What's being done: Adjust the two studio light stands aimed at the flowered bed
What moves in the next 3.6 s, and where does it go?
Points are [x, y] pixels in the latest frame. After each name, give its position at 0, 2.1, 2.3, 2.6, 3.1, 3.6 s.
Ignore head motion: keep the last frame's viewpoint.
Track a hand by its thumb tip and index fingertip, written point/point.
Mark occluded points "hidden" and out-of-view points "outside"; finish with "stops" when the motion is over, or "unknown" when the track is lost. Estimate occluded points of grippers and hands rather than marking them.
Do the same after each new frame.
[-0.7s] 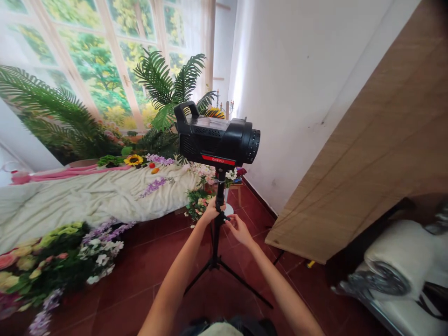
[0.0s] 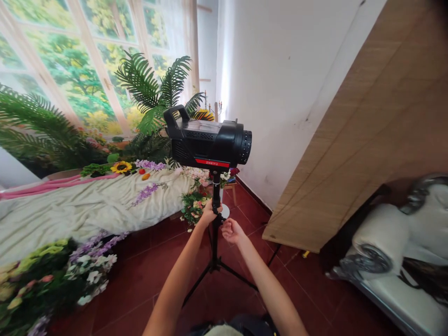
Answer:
black studio light with red label on tripod stand: [216, 187] outside outside outside outside hidden

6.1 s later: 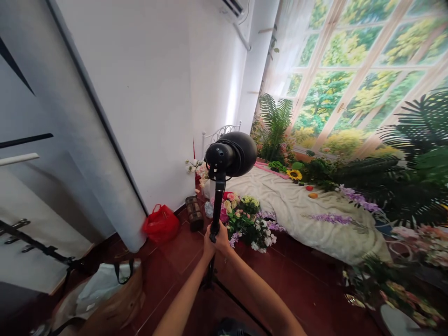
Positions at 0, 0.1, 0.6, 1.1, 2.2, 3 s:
black round-headed studio lamp on tripod stand: [218, 196] [218, 191] [221, 154] [220, 152] [216, 154] [214, 152]
right hand: [208, 228]/[211, 224] [208, 226]/[211, 223] [211, 200]/[214, 193] [210, 199]/[213, 194] [220, 226]/[222, 230] [218, 229]/[222, 235]

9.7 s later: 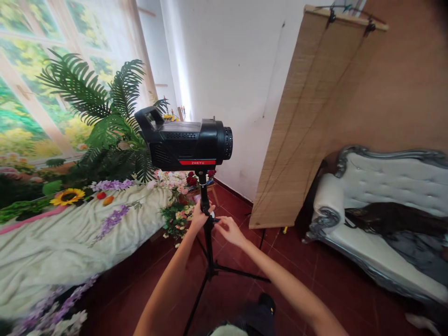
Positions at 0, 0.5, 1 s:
left hand: [214, 207]/[210, 204] [214, 223]/[209, 210] [210, 207]/[210, 207]
right hand: [217, 226]/[218, 228] [214, 224]/[217, 206] [197, 202]/[200, 198]

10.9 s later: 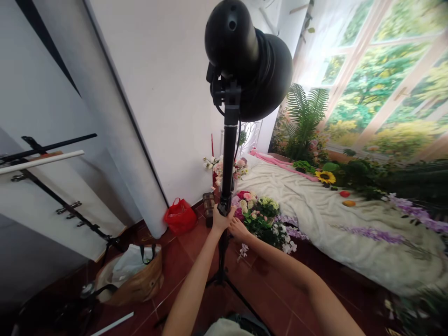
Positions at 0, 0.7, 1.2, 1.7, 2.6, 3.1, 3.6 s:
black round-headed studio lamp on tripod stand: [229, 154] [231, 151] [232, 155] [227, 180] [226, 201] stops
left hand: [237, 206]/[230, 211] [235, 206]/[229, 213] [236, 207]/[229, 215] [234, 221]/[231, 227] [232, 233]/[229, 232] stops

